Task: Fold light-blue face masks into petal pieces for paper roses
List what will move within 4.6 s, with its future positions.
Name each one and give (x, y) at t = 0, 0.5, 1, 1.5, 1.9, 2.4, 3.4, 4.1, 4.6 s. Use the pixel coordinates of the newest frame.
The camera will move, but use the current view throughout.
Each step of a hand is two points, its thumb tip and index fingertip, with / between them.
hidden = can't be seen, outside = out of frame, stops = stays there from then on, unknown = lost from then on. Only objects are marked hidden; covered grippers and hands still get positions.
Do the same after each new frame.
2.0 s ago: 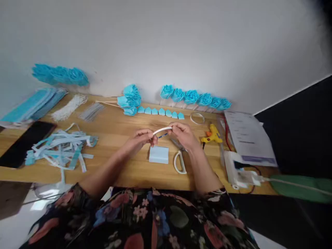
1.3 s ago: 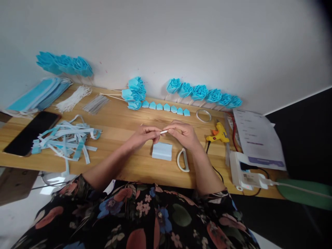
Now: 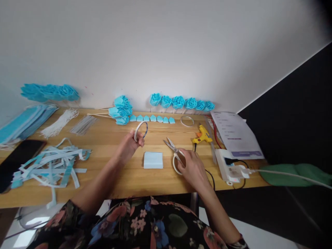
thin white tape roll: (141, 131) (139, 124) (136, 126) (144, 130) (147, 131) (148, 130) (149, 131) (139, 128) (142, 130)
white-handled scissors: (176, 152) (173, 137) (151, 142) (153, 142) (155, 141) (155, 141) (154, 143) stops
left hand: (134, 127)/(142, 137) (133, 119)/(141, 129) (130, 122)/(138, 129) (137, 129)/(145, 137) (141, 134)/(148, 142) (144, 137)/(147, 141) (146, 138)/(145, 143) (133, 125)/(139, 133) (137, 130)/(142, 139)
right hand: (181, 161)/(179, 150) (179, 139)/(166, 135) (164, 142)/(147, 146) (163, 143)/(148, 145) (165, 141)/(149, 145) (165, 141)/(151, 146) (160, 144)/(149, 147) (163, 146)/(150, 149) (163, 147)/(149, 150)

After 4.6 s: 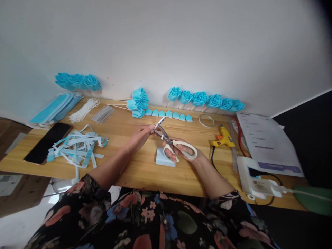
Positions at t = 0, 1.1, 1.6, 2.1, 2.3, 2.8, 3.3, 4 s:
thin white tape roll: (158, 125) (166, 127) (167, 127) (160, 123) (157, 124) (164, 128) stops
left hand: (154, 125)/(157, 134) (160, 135)/(161, 141) (161, 134)/(164, 138) (154, 124)/(156, 130) (151, 121)/(156, 130) (158, 131)/(158, 141) (160, 133)/(159, 141) (159, 132)/(162, 137)

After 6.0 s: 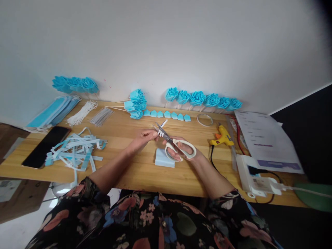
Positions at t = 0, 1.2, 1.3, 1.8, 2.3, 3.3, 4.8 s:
white-handled scissors: (170, 141) (169, 142) (169, 142) (169, 142) (170, 139) (170, 141) (165, 146)
left hand: (157, 134)/(156, 141) (156, 134)/(155, 139) (156, 134)/(156, 139) (157, 131)/(158, 136) (151, 123)/(154, 129) (154, 130)/(154, 139) (155, 128)/(159, 130)
right hand: (178, 143)/(163, 144) (178, 144)/(162, 146) (179, 144)/(163, 146) (175, 145)/(162, 145) (182, 145)/(162, 142) (178, 142)/(162, 145) (173, 151)/(159, 150)

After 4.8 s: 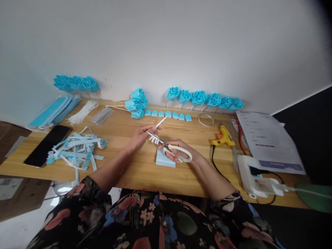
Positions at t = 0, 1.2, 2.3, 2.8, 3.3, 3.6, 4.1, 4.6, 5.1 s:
white-handled scissors: (166, 146) (171, 141) (172, 141) (171, 141) (167, 147) (171, 141) stops
left hand: (156, 128)/(160, 130) (154, 127)/(157, 134) (157, 131)/(157, 139) (158, 132)/(161, 135) (158, 128)/(160, 129) (152, 122)/(154, 129) (153, 125)/(156, 132) (156, 130)/(156, 137) (156, 130)/(157, 137)
right hand: (174, 151)/(160, 150) (180, 142)/(163, 144) (180, 141)/(163, 145) (177, 142)/(162, 144) (177, 153)/(159, 152) (181, 146)/(162, 144) (179, 144)/(161, 144) (179, 143)/(163, 144) (180, 141)/(164, 145)

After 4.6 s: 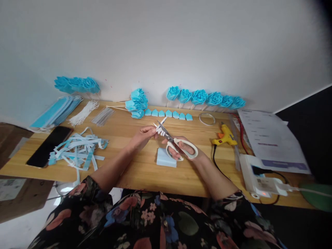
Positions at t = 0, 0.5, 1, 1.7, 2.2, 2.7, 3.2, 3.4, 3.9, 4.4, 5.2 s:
thin white tape roll: (161, 124) (162, 124) (162, 124) (190, 130) (201, 124) stops
white-handled scissors: (172, 140) (174, 140) (173, 141) (274, 156) (254, 160) (195, 156) (200, 144) (198, 144) (193, 144) (190, 151) (190, 151)
left hand: (156, 129)/(157, 136) (156, 130)/(157, 137) (157, 129)/(157, 137) (194, 139)/(193, 143) (208, 143)/(204, 148) (181, 166)/(181, 166) (175, 152)/(178, 148) (179, 163)/(181, 162) (178, 158)/(182, 158) (165, 141)/(168, 141) (166, 142)/(169, 141)
right hand: (180, 143)/(163, 144) (180, 141)/(165, 145) (179, 142)/(164, 144) (238, 153)/(228, 133) (227, 155)/(215, 145) (193, 155)/(186, 148) (204, 147)/(199, 143) (202, 145)/(196, 142) (197, 140)/(190, 137) (182, 150)/(179, 150) (171, 155)/(172, 156)

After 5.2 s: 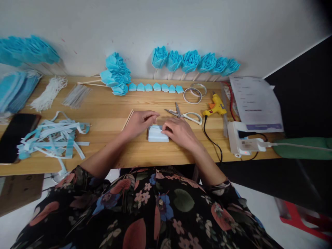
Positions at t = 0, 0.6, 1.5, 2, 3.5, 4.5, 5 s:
light-blue face mask piece: (158, 131) (152, 111) (144, 102) (146, 102) (152, 101) (156, 100) (154, 98)
left hand: (156, 117)/(159, 117) (159, 115)/(157, 116) (154, 108)/(154, 110) (155, 112)/(152, 105) (156, 112)/(152, 116) (156, 110)/(152, 115) (153, 107)/(148, 112)
right hand: (162, 131)/(164, 132) (163, 107)/(159, 102) (160, 111)/(160, 113) (161, 111)/(161, 112) (161, 111)/(160, 100) (159, 112)/(157, 104) (183, 99)/(182, 97)

